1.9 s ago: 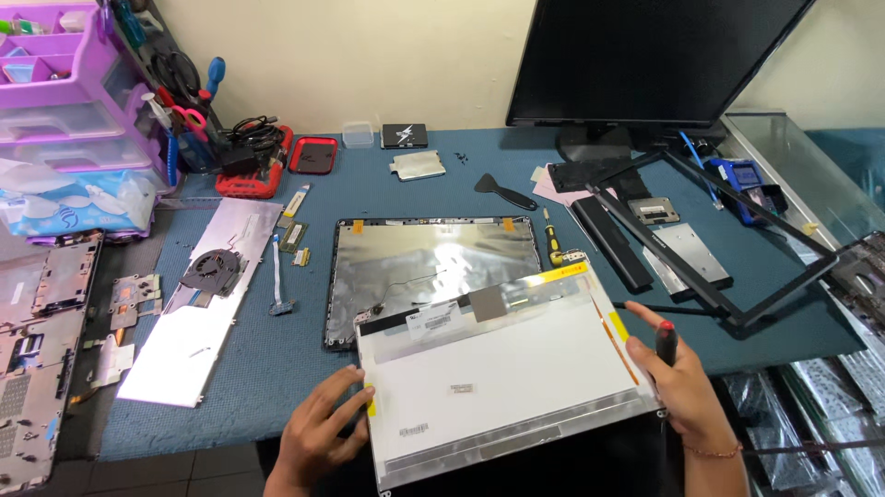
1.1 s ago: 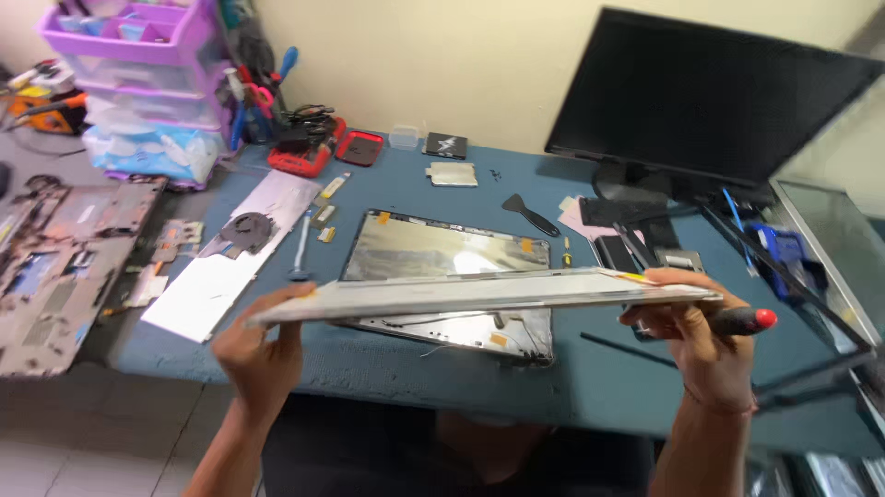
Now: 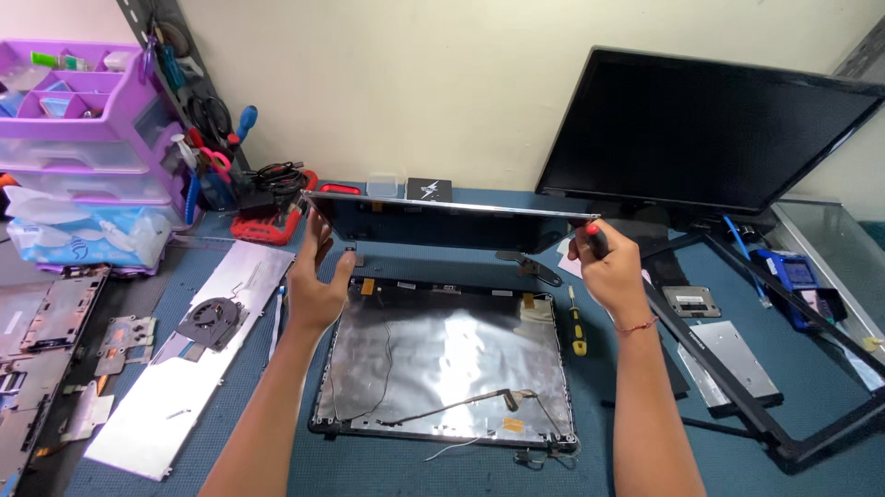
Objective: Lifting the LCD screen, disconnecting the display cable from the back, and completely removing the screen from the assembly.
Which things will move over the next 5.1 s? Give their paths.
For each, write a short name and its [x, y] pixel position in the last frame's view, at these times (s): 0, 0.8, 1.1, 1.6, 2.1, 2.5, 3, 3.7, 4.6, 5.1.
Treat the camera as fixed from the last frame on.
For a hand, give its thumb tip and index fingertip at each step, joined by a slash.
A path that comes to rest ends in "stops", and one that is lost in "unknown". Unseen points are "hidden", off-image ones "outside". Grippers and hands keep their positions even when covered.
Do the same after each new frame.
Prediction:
laptop LCD panel: [445, 225] [451, 222] [451, 215] [447, 218] [443, 221] [446, 220] [444, 221] [457, 225] [477, 211] [479, 209]
foil-lined laptop lid cover with cables: [445, 362] [445, 362] [445, 362] [450, 362] [447, 370] [450, 373] [453, 395] [378, 415] [159, 417] [34, 377]
black screwdriver with red cap: [596, 242] [567, 251] [563, 249] [559, 254] [560, 253] [561, 254] [559, 255] [555, 255] [576, 253] [576, 250]
left hand: [351, 253]/[311, 209] [352, 260]/[319, 210] [374, 284]/[380, 259] [386, 292]/[389, 277] [388, 289]/[383, 284] [386, 294]/[377, 294] [385, 302]/[369, 317] [296, 314]/[290, 333] outside outside
right hand: [578, 235]/[572, 253] [565, 242]/[553, 239] [565, 234]/[558, 225] [559, 244]/[552, 235] [560, 248]/[552, 238] [560, 245]/[553, 235] [556, 248]/[550, 241] [553, 247]/[547, 245] [573, 232]/[558, 238] [568, 246]/[562, 237]

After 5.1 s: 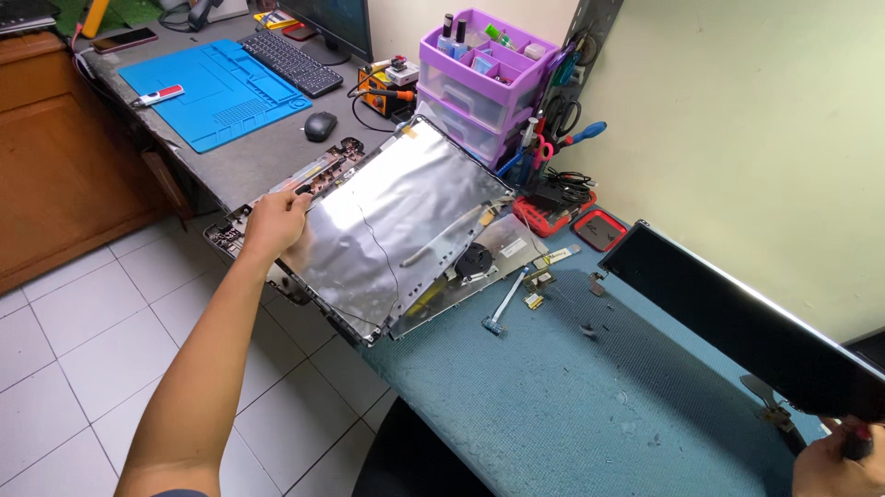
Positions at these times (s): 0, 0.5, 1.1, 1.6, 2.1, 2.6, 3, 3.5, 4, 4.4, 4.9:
laptop LCD panel: [747, 320] [748, 324] [719, 322] [724, 306] [735, 312] [734, 319] [733, 324] [740, 320] [735, 320] [713, 323] [703, 316]
foil-lined laptop lid cover with cables: [391, 228] [370, 220] [391, 223] stops
black screwdriver with red cap: [857, 442] [858, 443] [825, 436] [838, 430] [848, 435] [836, 436] [839, 441] [841, 442] [839, 442] [832, 441] [828, 437]
left hand: [304, 194]/[301, 222] [291, 198]/[284, 221] [555, 271]/[557, 229] [638, 284]/[617, 234] [636, 281]/[620, 235] [631, 301]/[621, 242] [620, 306]/[615, 246] [618, 301]/[622, 246] [622, 306]/[626, 247] [646, 353]/[636, 297] outside
right hand: [848, 430]/[846, 415] [859, 421]/[847, 418] [831, 427]/[823, 418] [831, 429]/[854, 402] [845, 422]/[860, 401] [845, 422]/[857, 411] [841, 427]/[851, 415] [846, 424]/[864, 409] [840, 424]/[863, 409] [832, 431]/[839, 425] [830, 441]/[827, 433]

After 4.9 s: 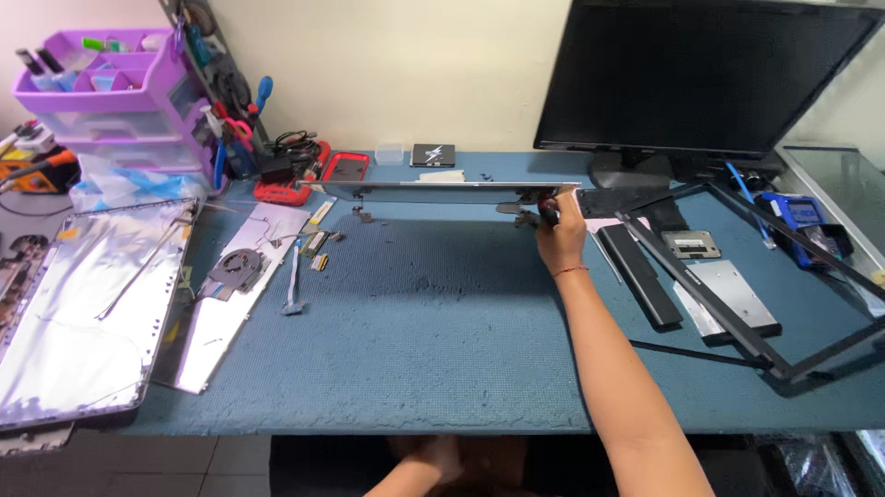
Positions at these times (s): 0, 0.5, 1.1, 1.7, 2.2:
laptop LCD panel: [440, 188] [432, 196] [441, 158] [433, 158] [422, 121]
black screwdriver with red cap: [549, 213] [547, 216] [553, 192] [563, 190] [544, 132]
left hand: [491, 462]/[458, 433] outside/[458, 462] [356, 188]/[322, 156] [356, 198]/[323, 163] [351, 154]/[356, 143]
right hand: [552, 214]/[545, 211] [546, 216]/[538, 203] [549, 193]/[541, 180] [547, 172]/[544, 175] [524, 123]/[518, 111]

